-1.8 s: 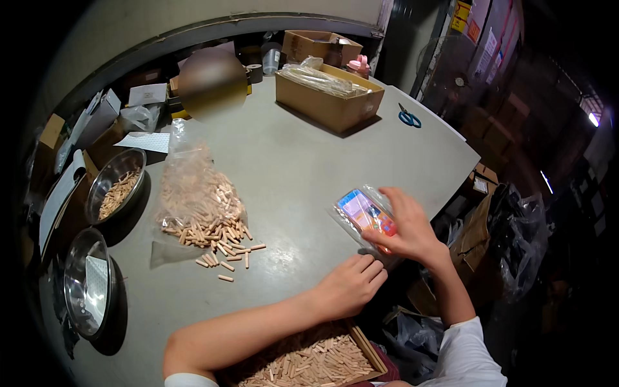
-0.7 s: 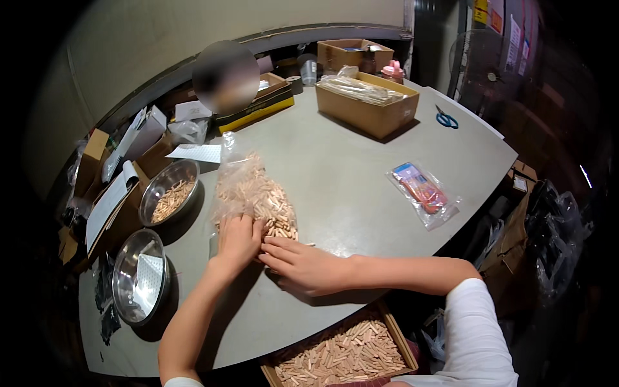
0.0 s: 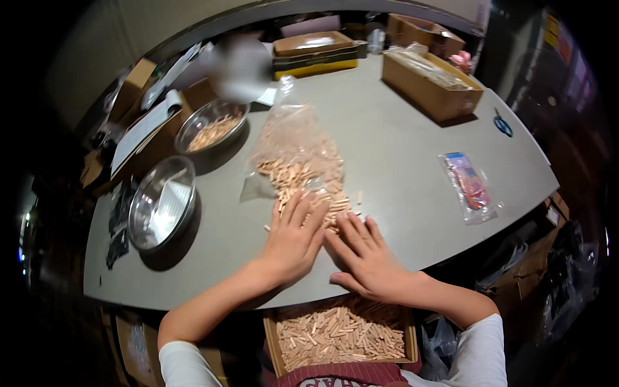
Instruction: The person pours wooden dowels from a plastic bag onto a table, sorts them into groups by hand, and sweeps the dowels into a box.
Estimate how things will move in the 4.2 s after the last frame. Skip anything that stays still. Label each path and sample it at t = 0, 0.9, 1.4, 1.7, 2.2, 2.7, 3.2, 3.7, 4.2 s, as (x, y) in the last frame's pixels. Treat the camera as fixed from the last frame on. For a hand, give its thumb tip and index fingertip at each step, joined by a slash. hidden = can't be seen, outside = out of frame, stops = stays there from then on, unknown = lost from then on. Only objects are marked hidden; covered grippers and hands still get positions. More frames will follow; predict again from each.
pile of loose wooden dowels: (314, 205) (310, 218) (305, 227) (313, 224) (318, 225) (314, 232) (313, 233) (313, 233) (321, 234)
left hand: (322, 234)/(322, 204) (325, 267)/(301, 220) (275, 233)/(250, 192) (310, 260)/(285, 210) (329, 287)/(305, 233) (290, 218)/(286, 211) (258, 184)/(254, 182) (246, 201)/(242, 177) (306, 272)/(290, 226)
right hand: (329, 280)/(330, 235) (328, 287)/(332, 228) (342, 275)/(354, 215) (329, 290)/(335, 229) (331, 303)/(339, 239) (367, 245)/(374, 208) (401, 227)/(403, 198) (397, 224)/(397, 198) (403, 225)/(406, 195)

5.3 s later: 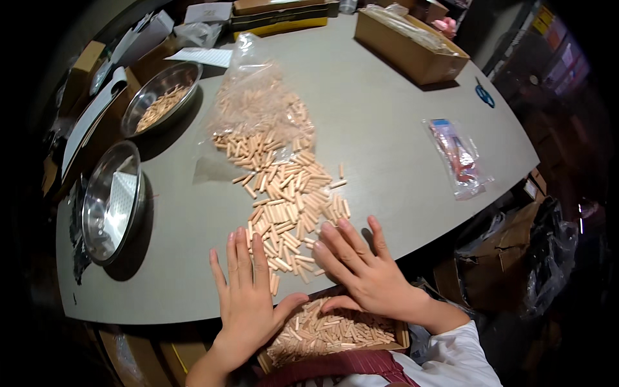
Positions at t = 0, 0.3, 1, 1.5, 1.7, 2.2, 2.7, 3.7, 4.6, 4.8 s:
pile of loose wooden dowels: (290, 218) (294, 211) (296, 221) (301, 226) (301, 223) (292, 232) (288, 230) (295, 209) stops
single wooden dowel: hidden hidden hidden hidden hidden hidden hidden hidden (253, 241) (286, 259)
left hand: (305, 299)/(254, 238) (308, 290)/(258, 233) (289, 304)/(235, 254) (294, 305)/(241, 252) (293, 304)/(242, 253) (292, 302)/(241, 253) (301, 312)/(265, 259) (269, 298)/(285, 275) (244, 246)/(242, 240) (281, 258)/(277, 250)
right hand: (322, 309)/(321, 242) (320, 309)/(322, 240) (370, 256)/(361, 229) (391, 255)/(363, 238) (387, 248)/(362, 231) (361, 277)/(334, 265) (341, 304)/(318, 284) (374, 260)/(357, 263) (360, 228)/(348, 190) (350, 242)/(335, 200)

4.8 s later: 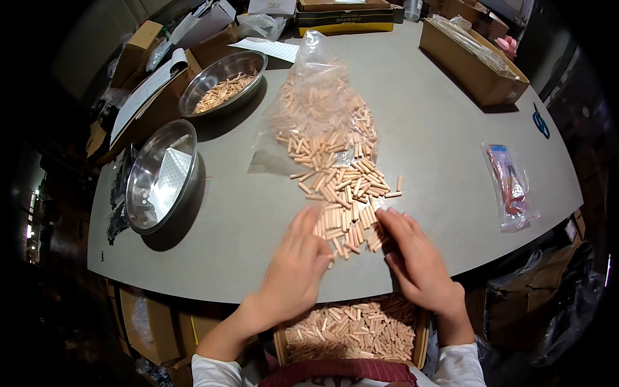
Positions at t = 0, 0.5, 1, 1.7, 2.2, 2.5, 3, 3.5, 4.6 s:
pile of loose wooden dowels: (350, 211) (352, 234) (347, 244) (351, 244) (350, 232) (358, 263) (352, 266) (352, 267) (348, 185)
single wooden dowel: (329, 259) (300, 267) (311, 291) (316, 273) (320, 259) (337, 302) (304, 316) hidden (221, 241)
left hand: (324, 258)/(322, 250) (292, 267)/(296, 267) (305, 290)/(303, 287) (318, 324)/(315, 318) (314, 257)/(310, 251) (332, 300)/(332, 293) (300, 317)/(299, 311) (313, 287)/(311, 282) (212, 244)/(223, 229)
right hand: (393, 254)/(387, 211) (424, 260)/(418, 220) (406, 285)/(393, 266) (409, 286)/(378, 276) (397, 244)/(378, 209) (398, 269)/(375, 242) (419, 296)/(394, 267) (408, 261)/(383, 228) (448, 235)/(435, 221)

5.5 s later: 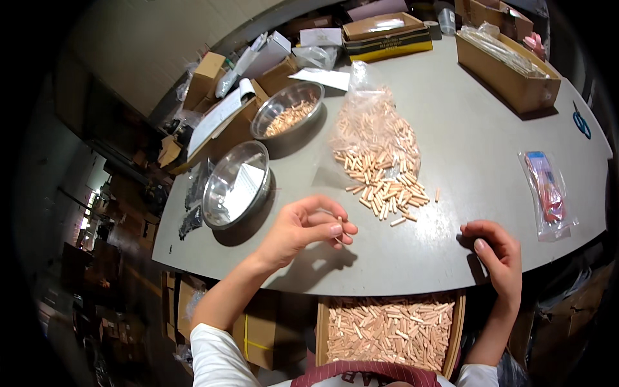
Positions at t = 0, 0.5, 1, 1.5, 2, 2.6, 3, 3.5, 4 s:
pile of loose wooden dowels: (392, 195) (392, 195) (400, 194) (402, 192) (396, 228) (386, 232) (384, 230) (386, 235) (385, 236)
left hand: (339, 227)/(343, 214) (309, 132)/(306, 132) (377, 195)/(389, 181) (415, 224)/(415, 185) (396, 274)/(396, 227) (379, 283)/(360, 224) (356, 253)/(334, 202) (373, 278)/(358, 215) (364, 283)/(346, 223)
right hand: (477, 243)/(469, 231) (476, 245)/(468, 235) (478, 241)/(472, 220) (471, 244)/(473, 216) (433, 268)/(441, 224) (378, 301)/(402, 250) (417, 251)/(435, 195) (410, 292)/(418, 212) (408, 279)/(426, 201)

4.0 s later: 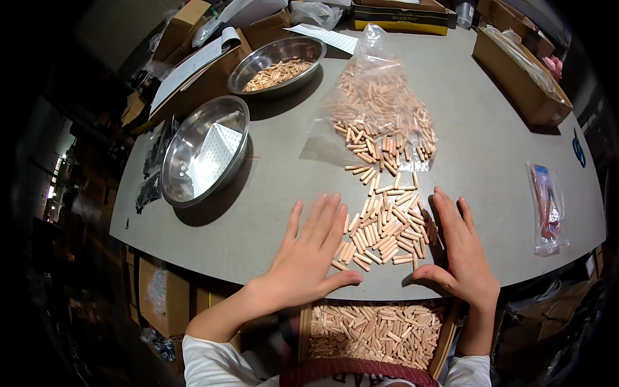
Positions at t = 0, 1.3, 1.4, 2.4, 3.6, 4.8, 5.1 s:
pile of loose wooden dowels: (385, 228) (388, 227) (390, 225) (390, 230) (392, 241) stops
left hand: (356, 280)/(339, 208) (349, 192)/(341, 187) (349, 189)/(341, 185) (360, 290)/(344, 217) (328, 271)/(345, 237) (343, 286)/(352, 242) (357, 310)/(353, 238)
right hand: (409, 281)/(439, 196) (423, 252)/(436, 214) (424, 253)/(436, 215) (448, 244)/(447, 199) (449, 272)/(437, 252) (444, 272)/(429, 243) (440, 274)/(428, 242)

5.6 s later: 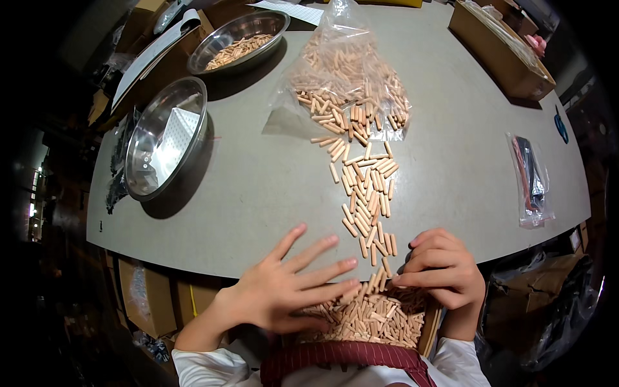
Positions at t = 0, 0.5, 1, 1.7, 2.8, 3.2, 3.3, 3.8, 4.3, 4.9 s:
pile of loose wooden dowels: (369, 213) (369, 207) (371, 204) (372, 241) (370, 166) (369, 167) (372, 168) (387, 212) (372, 222) (372, 223)
left hand: (326, 322)/(349, 268) (354, 285)/(355, 216) (356, 241)/(368, 185) (343, 264)/(367, 222) (344, 330)/(378, 260) (362, 186)/(357, 128) (374, 193)/(377, 134) (381, 280)/(394, 207) (327, 205)/(324, 150) (395, 176)/(415, 188)
right hand: (422, 286)/(400, 273) (395, 264)/(387, 221) (411, 246)/(415, 207) (426, 257)/(410, 224) (412, 283)/(397, 270) (430, 239)/(436, 206) (430, 239)/(435, 206) (418, 234)/(429, 190) (451, 238)/(452, 198) (457, 234)/(455, 200)

